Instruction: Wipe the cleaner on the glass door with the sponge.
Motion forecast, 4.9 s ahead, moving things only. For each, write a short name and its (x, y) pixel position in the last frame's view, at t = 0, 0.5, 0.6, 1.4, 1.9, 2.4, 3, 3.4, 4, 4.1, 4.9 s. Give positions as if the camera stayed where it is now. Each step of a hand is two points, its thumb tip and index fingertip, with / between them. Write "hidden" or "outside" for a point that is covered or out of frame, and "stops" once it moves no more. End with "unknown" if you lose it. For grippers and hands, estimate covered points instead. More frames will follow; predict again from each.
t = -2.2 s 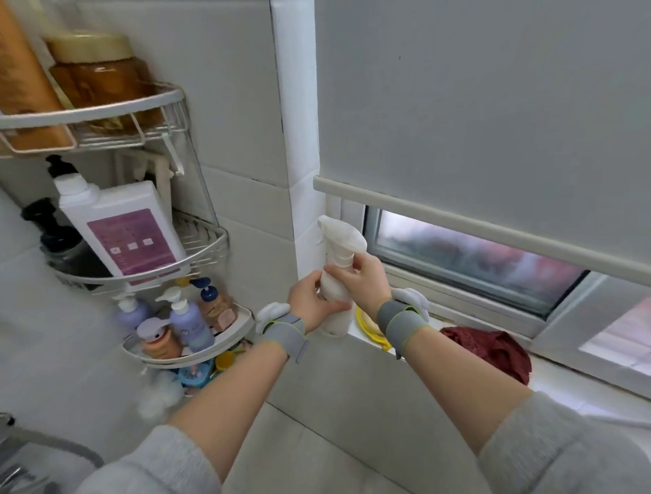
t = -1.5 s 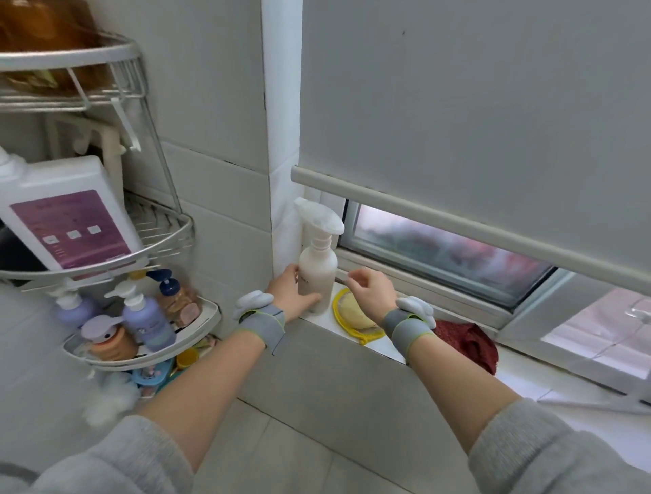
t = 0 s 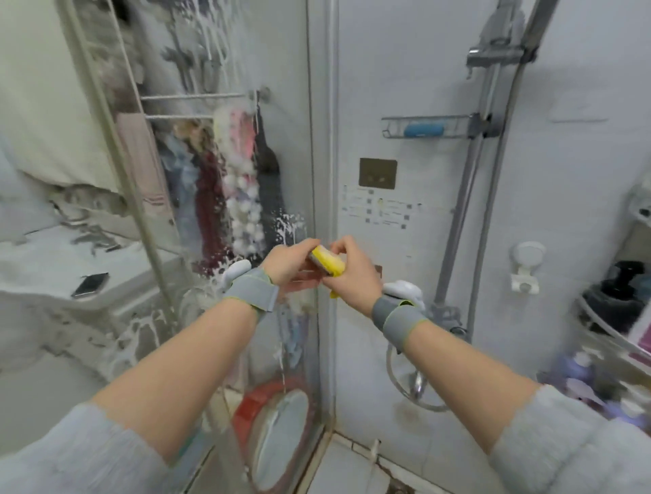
round yellow sponge: (329, 262) (259, 159) (242, 121) outside outside outside outside outside outside outside outside
left hand: (321, 243)/(325, 258) (254, 155)/(255, 150) (238, 115)/(239, 107) outside outside outside outside outside outside outside outside
right hand: (324, 282)/(334, 260) (242, 188)/(270, 160) (232, 149)/(257, 121) outside outside outside outside outside outside outside outside

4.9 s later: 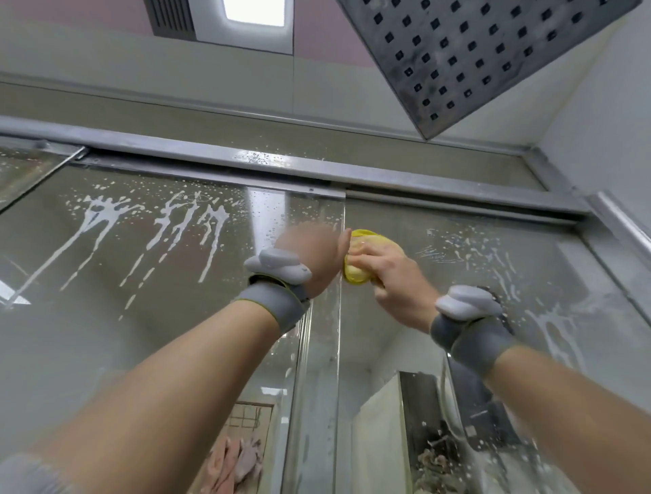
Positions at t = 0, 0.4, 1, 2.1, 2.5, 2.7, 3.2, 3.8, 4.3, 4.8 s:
round yellow sponge: (368, 256) (370, 258) (434, 228) (455, 244) (462, 230) (499, 224) (482, 226) (516, 234) (447, 220) (562, 241)
left hand: (356, 223)/(326, 256) (353, 229)/(325, 264) (358, 251)/(335, 268) (391, 265)/(375, 277) (407, 259)/(389, 265) (423, 256)/(404, 262) (424, 241)/(412, 253) (415, 239)/(400, 261) (417, 245)/(399, 270) (462, 255)/(444, 262)
right hand: (376, 276)/(348, 263) (373, 280)/(343, 270) (437, 243)/(413, 225) (468, 263)/(437, 237) (479, 248)/(449, 232) (513, 239)/(485, 220) (474, 236)/(474, 230) (508, 242)/(501, 232) (441, 226)/(438, 225) (555, 243)/(548, 240)

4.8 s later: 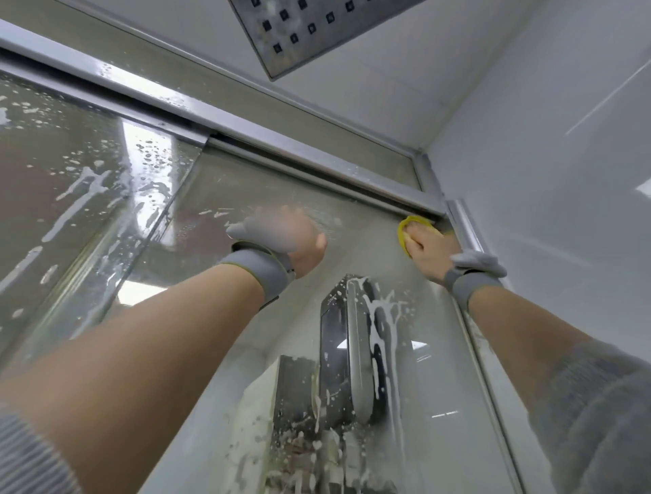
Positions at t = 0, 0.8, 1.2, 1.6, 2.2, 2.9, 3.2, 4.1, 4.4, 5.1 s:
round yellow sponge: (416, 235) (428, 331) (457, 385) (473, 423) (476, 339) (509, 352) (469, 272) (474, 281) (553, 459) (475, 414)
left hand: (317, 229)/(305, 237) (310, 279)/(311, 270) (302, 298)/(308, 269) (296, 322)/(301, 297) (368, 326)/(364, 320) (410, 308)/(403, 303) (407, 302)/(406, 286) (408, 311)/(403, 299) (415, 347)/(406, 335) (382, 386)/(381, 366)
right hand: (409, 235)/(407, 233) (419, 336)/(412, 318) (441, 381)/(439, 381) (450, 417)/(449, 396) (483, 361)/(455, 339) (529, 408)/(493, 371) (460, 287)/(440, 268) (474, 302)/(453, 286) outside/(519, 485) (464, 434)/(455, 423)

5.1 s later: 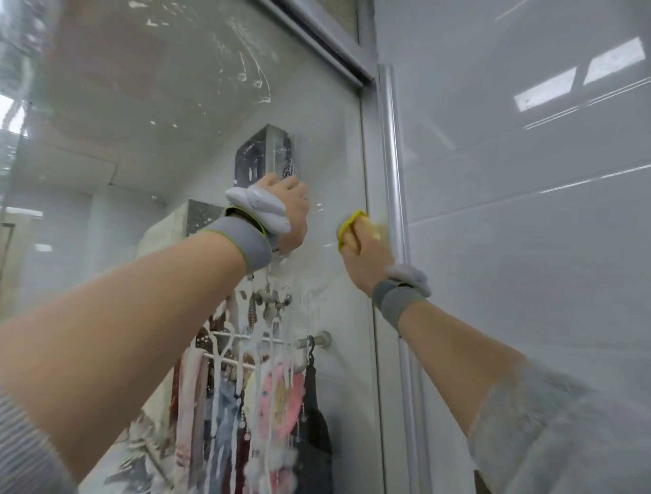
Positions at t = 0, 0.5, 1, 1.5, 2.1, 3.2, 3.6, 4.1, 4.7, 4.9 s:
round yellow sponge: (358, 233) (295, 182) (271, 212) (256, 179) (163, 103) (199, 274) (186, 306) (185, 269) (211, 396) (292, 278)
left hand: (301, 213)/(300, 201) (241, 163)/(251, 136) (185, 150)/(204, 122) (96, 111)/(97, 39) (18, 111)/(2, 25) outside outside (20, 253)/outside (123, 281)/(117, 213) (152, 274)/(150, 217)
right hand: (348, 244)/(344, 239) (282, 211)/(279, 169) (254, 247)/(251, 199) (241, 209)/(238, 165) (130, 117)/(134, 73) (180, 317)/(169, 248) (181, 357)/(151, 288) (160, 323)/(152, 247) (204, 449)/(183, 400) (279, 306)/(281, 261)

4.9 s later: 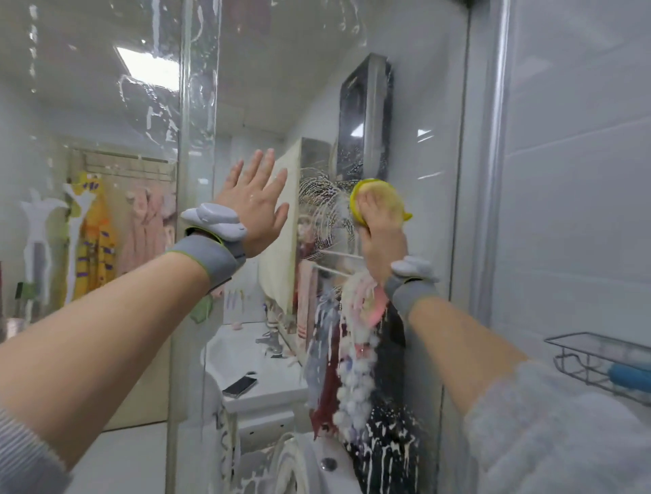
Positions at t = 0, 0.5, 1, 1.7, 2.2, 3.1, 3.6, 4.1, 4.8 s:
round yellow sponge: (376, 205) (364, 201) (373, 227) (432, 258) (448, 226) (474, 199) (469, 258) (463, 311) (430, 296)
left hand: (284, 197)/(281, 159) (309, 206)/(311, 167) (316, 214)/(318, 180) (366, 220)/(370, 191) (384, 233)/(389, 203) (389, 242)/(394, 213) unknown
right hand: (366, 226)/(368, 191) (353, 229)/(349, 190) (360, 254)/(362, 219) (429, 275)/(430, 241) (439, 247)/(453, 214) (466, 201)/(464, 190) unknown

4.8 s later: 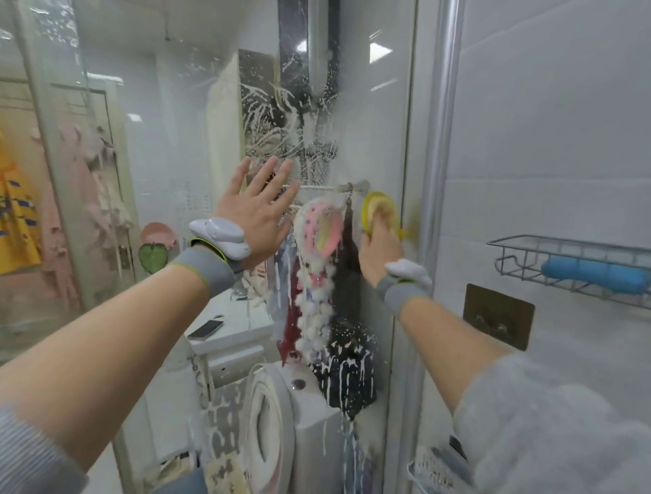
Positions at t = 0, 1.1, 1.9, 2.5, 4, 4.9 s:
round yellow sponge: (380, 217) (287, 205) (229, 206) (202, 361) (217, 386) (267, 309)
left hand: (293, 211)/(298, 171) (219, 245)/(224, 201) (113, 286)/(101, 221) (118, 323)/(111, 262) (127, 392)/(118, 332) (183, 376)/(181, 319)
right hand: (368, 231)/(377, 207) (284, 242)/(278, 208) (217, 248)/(210, 211) (203, 398)/(190, 384) (224, 412)/(183, 396) (237, 348)/(240, 303)

